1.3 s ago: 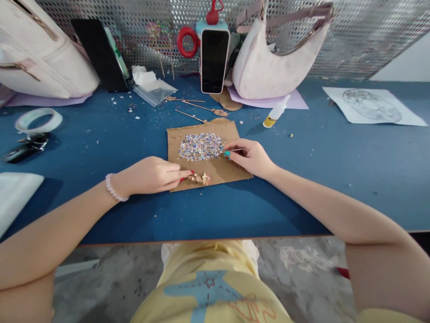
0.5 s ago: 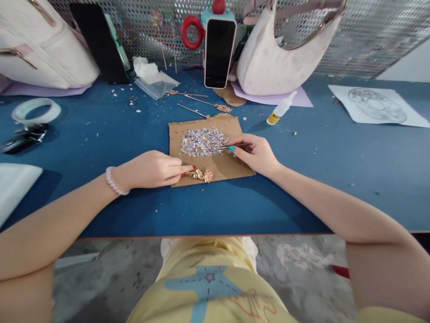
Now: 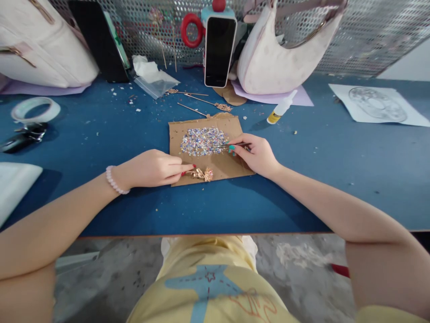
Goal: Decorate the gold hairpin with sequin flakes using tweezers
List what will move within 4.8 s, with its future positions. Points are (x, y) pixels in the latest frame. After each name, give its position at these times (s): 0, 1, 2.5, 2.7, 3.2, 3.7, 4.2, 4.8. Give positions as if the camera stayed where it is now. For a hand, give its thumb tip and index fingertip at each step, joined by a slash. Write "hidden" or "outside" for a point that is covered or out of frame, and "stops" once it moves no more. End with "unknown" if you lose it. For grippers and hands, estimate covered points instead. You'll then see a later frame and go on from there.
metal tweezers: (236, 144) (247, 134) (258, 135) stops
right hand: (228, 145)/(226, 146) (236, 135)/(237, 134) (258, 133)/(257, 135) (259, 134)/(257, 135) (254, 138)/(256, 138) (260, 137)/(257, 139) (259, 136)/(257, 137) (254, 137)/(257, 138)

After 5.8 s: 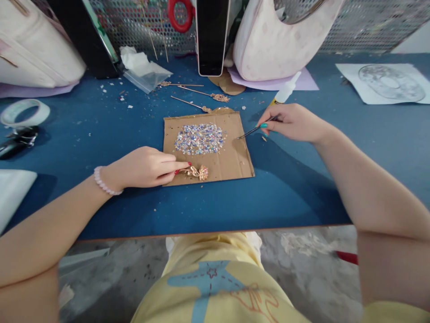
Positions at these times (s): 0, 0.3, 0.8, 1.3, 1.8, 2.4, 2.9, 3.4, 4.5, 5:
metal tweezers: (259, 127) (259, 127) (259, 126) (259, 127) (260, 129) (260, 128) (257, 129) (249, 130) (251, 127) (248, 126)
right hand: (258, 126)/(258, 128) (256, 128)/(259, 129) (256, 126)/(258, 128) (259, 127)/(259, 129) (261, 126)/(260, 130) (257, 127)/(261, 130) (255, 128)/(258, 130) (246, 130)/(251, 132) (247, 126)/(253, 128) (244, 123)/(250, 128)

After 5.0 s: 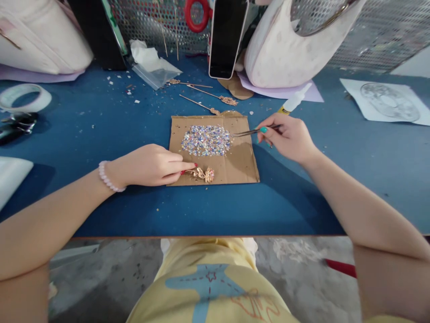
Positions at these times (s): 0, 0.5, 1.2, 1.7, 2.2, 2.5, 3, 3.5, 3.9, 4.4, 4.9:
metal tweezers: (256, 131) (251, 132) (251, 135) (246, 133) (249, 142) (248, 140) (249, 146) (253, 140) (255, 139) (246, 137) hidden
right hand: (253, 128)/(257, 134) (250, 131)/(250, 134) (255, 135)/(250, 139) (252, 135)/(244, 136) (248, 142)/(240, 144) (249, 141)/(240, 142) (248, 145)/(238, 147) (246, 138)/(246, 143) (245, 139)/(249, 138) (244, 135)/(250, 129) unknown

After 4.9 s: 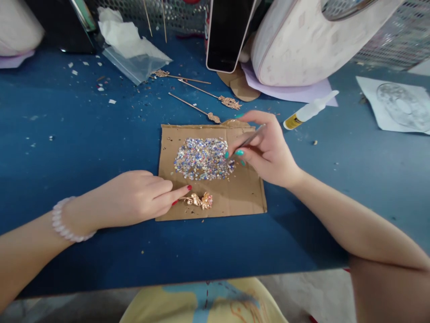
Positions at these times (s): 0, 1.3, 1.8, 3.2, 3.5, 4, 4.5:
metal tweezers: hidden (244, 147) (247, 149) (241, 174) stops
left hand: (173, 197)/(188, 189) (163, 194)/(188, 192) (162, 195)/(188, 192) (162, 191)/(188, 191) (161, 191)/(189, 190) (168, 193)/(188, 191) (159, 190)/(187, 190)

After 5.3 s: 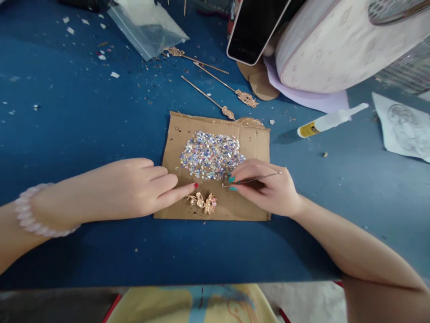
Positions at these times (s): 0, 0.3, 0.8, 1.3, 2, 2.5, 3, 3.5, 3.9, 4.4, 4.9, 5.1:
metal tweezers: (253, 179) (253, 175) (257, 180) (258, 177) (257, 180) (249, 185) (248, 183) (249, 189) (249, 194) (251, 191) (251, 193) (251, 199)
left hand: (157, 181)/(190, 187) (158, 181)/(190, 186) (162, 183)/(187, 185) stops
right hand: (230, 181)/(232, 187) (232, 175)/(233, 182) (232, 178)/(234, 183) (238, 174)/(231, 176) (236, 177)/(231, 180) (227, 183)/(225, 189) (225, 180)/(223, 189) (225, 186)/(225, 191) (224, 188)/(226, 193) (228, 185)/(227, 191) (228, 185)/(226, 193) (227, 188)/(225, 195)

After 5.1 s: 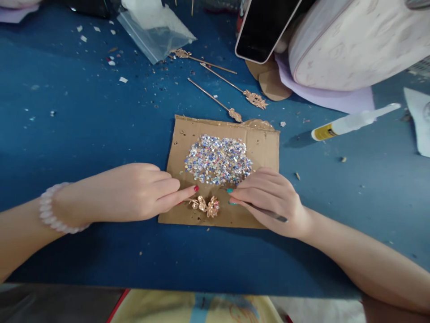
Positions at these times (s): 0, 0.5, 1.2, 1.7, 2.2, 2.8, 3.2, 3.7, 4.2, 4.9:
metal tweezers: (258, 208) (257, 196) (255, 203) (263, 194) (262, 177) (261, 165) (260, 163) (262, 165) (264, 166) (266, 171)
right hand: (232, 195)/(230, 202) (229, 188)/(230, 198) (225, 192)/(229, 200) (229, 186)/(230, 192) (237, 170)/(231, 172) (241, 160)/(232, 167) (241, 159)/(230, 164) (241, 161)/(231, 167) (243, 162)/(234, 168) (248, 167)/(238, 174)

